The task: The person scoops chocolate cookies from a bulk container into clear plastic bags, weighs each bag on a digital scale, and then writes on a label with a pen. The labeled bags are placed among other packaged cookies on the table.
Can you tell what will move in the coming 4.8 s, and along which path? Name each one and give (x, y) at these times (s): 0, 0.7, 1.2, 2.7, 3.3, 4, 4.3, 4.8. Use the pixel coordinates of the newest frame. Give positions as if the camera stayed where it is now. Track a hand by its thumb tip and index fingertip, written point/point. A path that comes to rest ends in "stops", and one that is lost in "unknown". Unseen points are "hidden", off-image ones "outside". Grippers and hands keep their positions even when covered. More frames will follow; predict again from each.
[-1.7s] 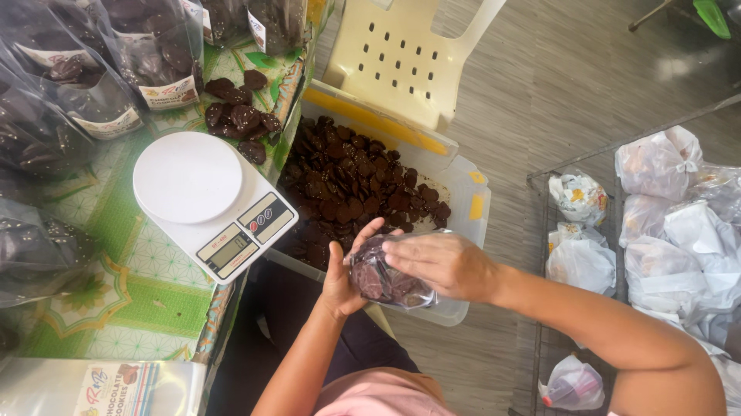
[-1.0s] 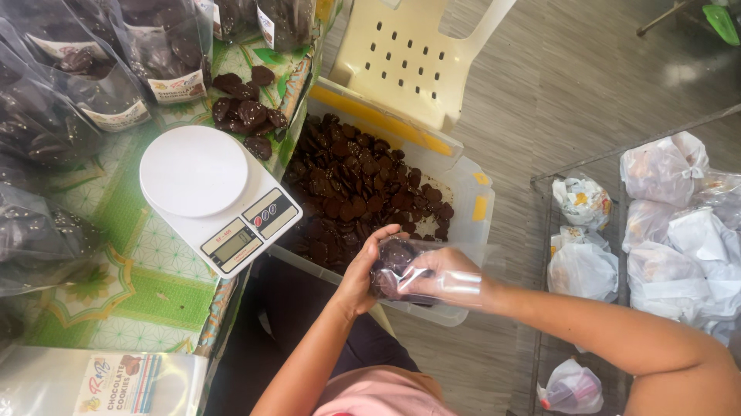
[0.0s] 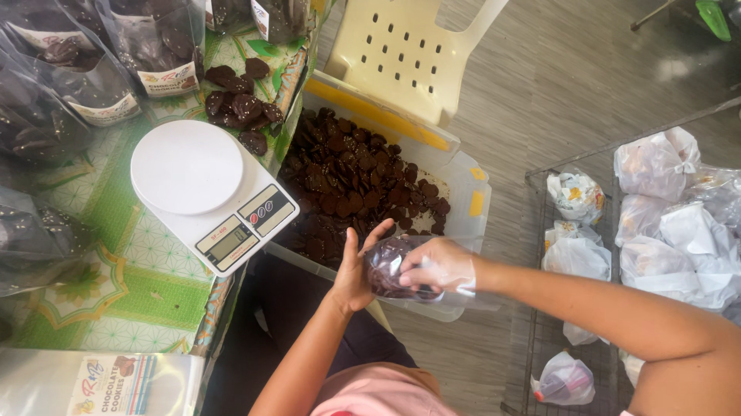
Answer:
left hand: (348, 228)/(392, 221) (356, 239)/(380, 221) (353, 252)/(369, 214) (361, 274)/(377, 223) (357, 254)/(381, 220) (394, 273)/(395, 220) (380, 231)/(415, 239) (372, 239)/(403, 230)
right hand: (404, 282)/(406, 278) (423, 247)/(428, 243) (422, 258)/(416, 265) (429, 265)/(405, 248) (428, 269)/(435, 255) (408, 263)/(418, 267) (432, 291)/(436, 277) (424, 276)/(417, 249)

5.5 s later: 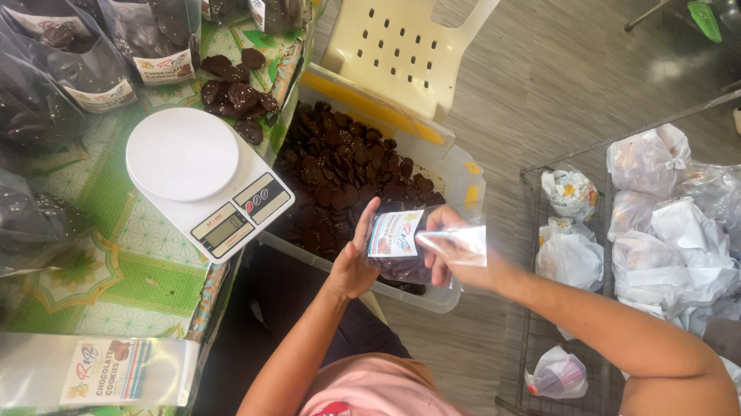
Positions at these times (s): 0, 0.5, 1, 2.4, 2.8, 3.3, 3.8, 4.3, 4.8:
clear bag of chocolate cookies: (403, 243) (404, 254) (404, 258) (403, 263) (405, 265) (407, 266) (406, 265) (404, 267) (400, 263)
left hand: (351, 247)/(373, 204) (378, 244)/(390, 213) (366, 231)/(390, 215) (376, 236)/(398, 226) (376, 234)/(401, 227) (393, 254)/(402, 233) (379, 238)/(401, 233) (380, 244)/(398, 225) (373, 231)/(401, 228)
right hand: (424, 239)/(427, 240) (410, 249)/(411, 246) (416, 248)/(412, 254) (425, 256)/(418, 261) (426, 272)/(415, 264) (413, 273)/(414, 272) (431, 261)/(426, 259) (408, 271)/(417, 269) (419, 254)/(425, 242)

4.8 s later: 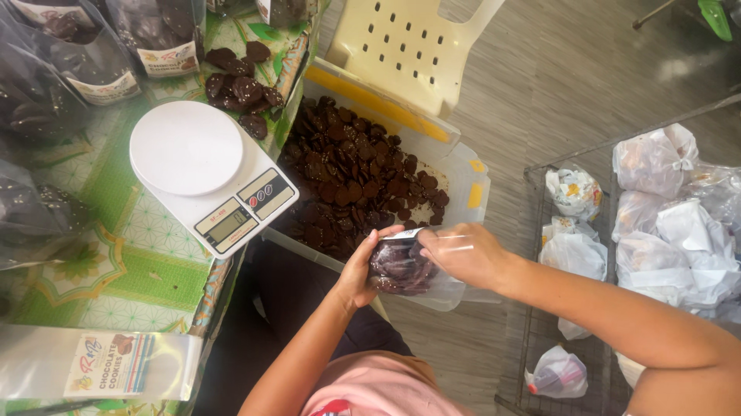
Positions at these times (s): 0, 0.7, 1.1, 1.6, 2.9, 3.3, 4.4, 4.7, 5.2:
clear bag of chocolate cookies: (403, 261) (402, 257) (405, 252) (398, 264) (395, 261) (389, 251) (284, 206) (174, 112) (181, 126)
left hand: (376, 228)/(404, 226) (372, 229)/(396, 216) (370, 226)/(394, 214) (386, 233)/(417, 250) (384, 224)/(416, 244) (358, 221)/(401, 232) (293, 215)/(334, 211) (309, 221)/(335, 218) (308, 219)/(339, 216)
right hand: (423, 252)/(429, 240) (441, 244)/(440, 237) (428, 257)/(426, 260) (421, 292)/(425, 286) (408, 289)/(415, 286) (434, 289)/(436, 273) (303, 210)/(315, 191) (191, 147)/(210, 130) (346, 211)/(358, 189)

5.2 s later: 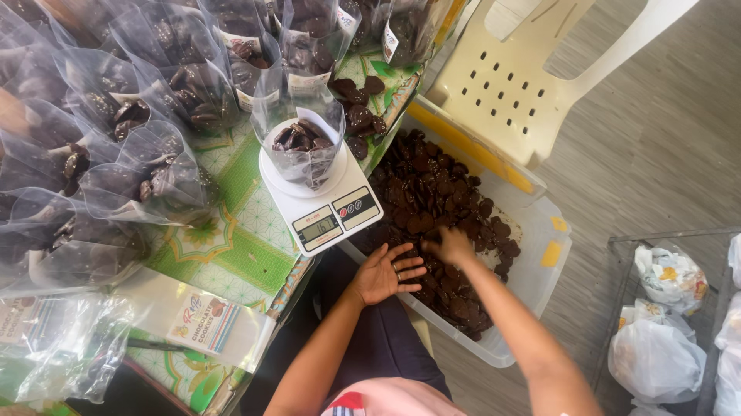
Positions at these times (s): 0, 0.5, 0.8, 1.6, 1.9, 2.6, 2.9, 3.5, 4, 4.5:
sprinkled chocolate cookies: hidden hidden (434, 215) (413, 241) (409, 246) (410, 249) (411, 249) (400, 243) (284, 111) hidden
small handful of chocolate cookies: hidden hidden hidden hidden hidden hidden hidden (438, 257) (427, 221) (411, 112)
left hand: (385, 242)/(412, 245) (385, 241)/(413, 244) (384, 242)/(410, 244) (408, 249)/(407, 233) (413, 255)/(412, 235) (411, 252)/(409, 231) (411, 255)/(408, 232) (415, 245)/(407, 224) (315, 121)/(265, 81) (408, 248)/(406, 244)
right hand: (418, 241)/(432, 222) (426, 240)/(434, 226) (444, 209)/(432, 199) (414, 239)/(416, 232) (410, 243)/(416, 241) (411, 267)/(417, 239) (414, 263)/(414, 239) (427, 244)/(423, 238) (447, 229)/(417, 203) (390, 134)/(392, 111)

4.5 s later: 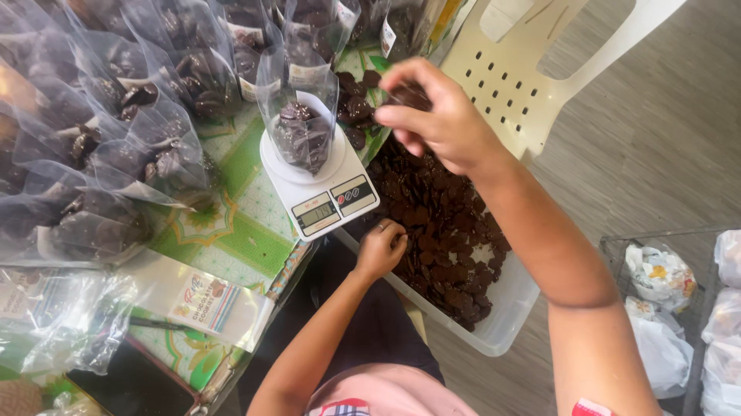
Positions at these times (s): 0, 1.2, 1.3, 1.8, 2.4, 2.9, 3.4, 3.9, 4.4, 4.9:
clear bag of chocolate cookies: (301, 129) (301, 129) (301, 129) (333, 165) (226, 120) (221, 126) (190, 264) (106, 241) stops
small handful of chocolate cookies: (406, 97) (388, 116) hidden hidden hidden hidden hidden hidden hidden hidden
left hand: (405, 236)/(403, 232) (398, 241)/(393, 244) (395, 242)/(396, 234) (397, 248)/(395, 241) (397, 247)/(395, 241) (397, 247)/(394, 241) (405, 242)/(399, 224) (403, 245)/(400, 239) (403, 243)/(400, 234) (363, 346)/(363, 319)
right hand: (386, 118)/(389, 96) (401, 120)/(401, 93) (350, 151)/(344, 95) (306, 116)/(326, 105) (248, 124)/(248, 94) (213, 107)/(227, 105) (147, 240)/(182, 224) (213, 284)/(228, 224) (209, 258)/(207, 211) (223, 289)/(231, 279)

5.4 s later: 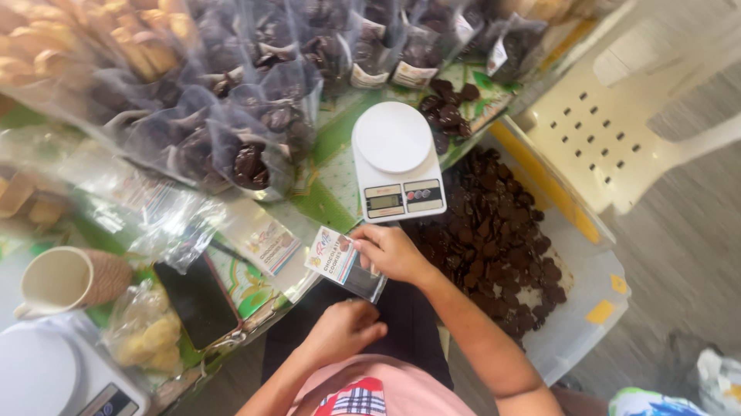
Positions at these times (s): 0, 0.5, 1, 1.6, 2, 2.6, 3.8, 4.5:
clear bag of chocolate cookies: (251, 162) (251, 162) (251, 162) (251, 162) (251, 162) (251, 162) (273, 147) (284, 163)
empty clear bag with cookie label: (337, 260) (281, 247) (273, 243) (280, 235) (286, 244) (293, 245) stops
black pen: (226, 251) hidden hidden (238, 255) (275, 266) (282, 273) (343, 124) (358, 232)
left hand: (384, 338)/(377, 318) (267, 287)/(259, 264) (219, 242)/(230, 227) (231, 245)/(233, 238) (267, 259)/(270, 254) (270, 261)/(281, 251) (304, 172)/(215, 158) (326, 278)/(282, 226)
right hand: (356, 243)/(348, 240) (306, 248)/(308, 224) (298, 251)/(293, 236) (304, 264)/(295, 238) (289, 251)/(288, 209) (299, 256)/(280, 238) (318, 122)/(337, 101) (328, 231)/(330, 230)

